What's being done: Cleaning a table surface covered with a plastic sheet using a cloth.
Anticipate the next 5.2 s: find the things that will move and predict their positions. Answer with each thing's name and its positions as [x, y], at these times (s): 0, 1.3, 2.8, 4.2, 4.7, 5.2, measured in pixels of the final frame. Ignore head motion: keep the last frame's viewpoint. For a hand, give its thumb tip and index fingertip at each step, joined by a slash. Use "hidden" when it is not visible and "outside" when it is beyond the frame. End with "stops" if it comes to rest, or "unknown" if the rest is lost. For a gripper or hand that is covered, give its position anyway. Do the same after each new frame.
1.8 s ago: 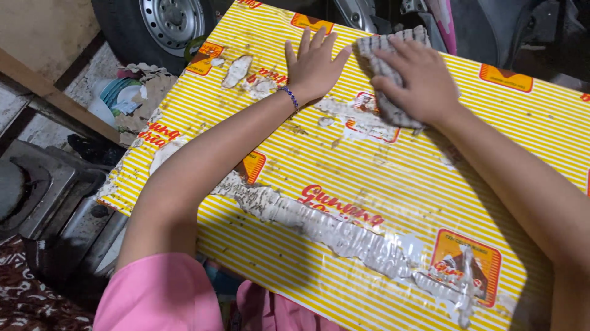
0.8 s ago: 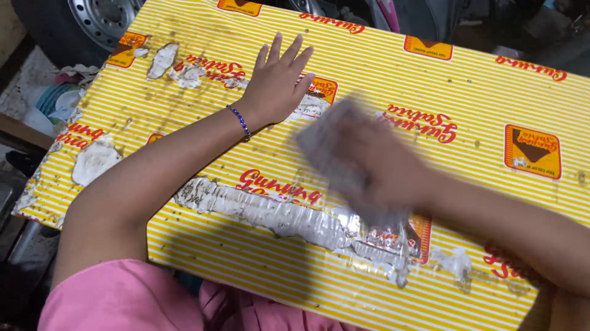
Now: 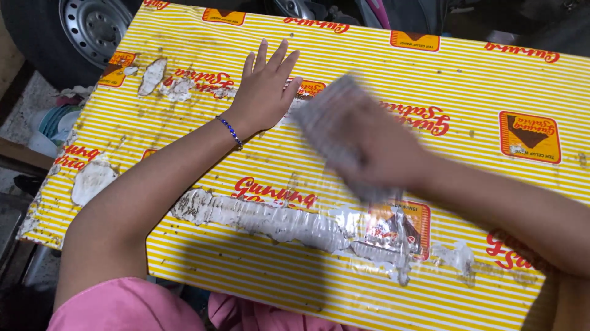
gray striped cloth: [350, 138] [337, 130] [323, 217] [336, 152] [361, 101] [318, 235]
right hand: [339, 172]/[321, 129] [332, 159]/[308, 125] [330, 256]/[286, 236] [326, 192]/[301, 151] [345, 123]/[336, 85] [325, 278]/[279, 253]

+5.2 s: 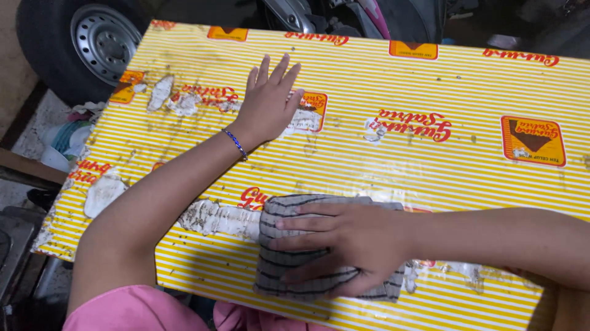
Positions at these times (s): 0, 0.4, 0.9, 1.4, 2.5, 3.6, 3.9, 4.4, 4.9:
gray striped cloth: [327, 246] [393, 87] [343, 248] [395, 99] [338, 237] [343, 205] [389, 106] [337, 257] [423, 82]
right hand: [336, 289]/[290, 265] [371, 105]/[369, 70] [344, 286]/[302, 263] [366, 114]/[367, 75] [336, 269]/[291, 238] [335, 238]/[296, 210] [361, 123]/[355, 83] [342, 298]/[298, 279] [382, 97]/[393, 48]

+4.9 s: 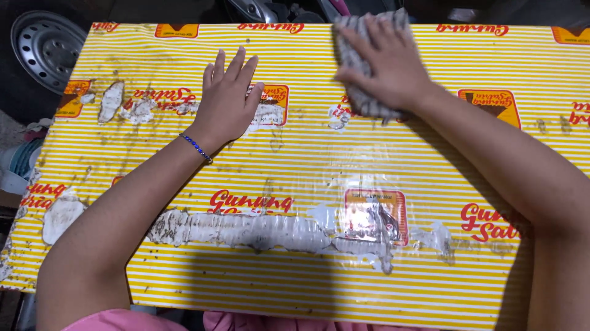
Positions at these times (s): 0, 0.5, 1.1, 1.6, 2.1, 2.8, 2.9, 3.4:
gray striped cloth: [375, 64] [311, 209] [307, 216] [381, 54] [318, 268] [361, 96] [323, 159] [354, 76]
right hand: [338, 84]/[342, 33] [316, 244]/[272, 228] [315, 250]/[262, 204] [354, 73]/[347, 40] [325, 304]/[264, 246] [334, 116]/[325, 76] [313, 201]/[281, 164] [337, 97]/[329, 62]

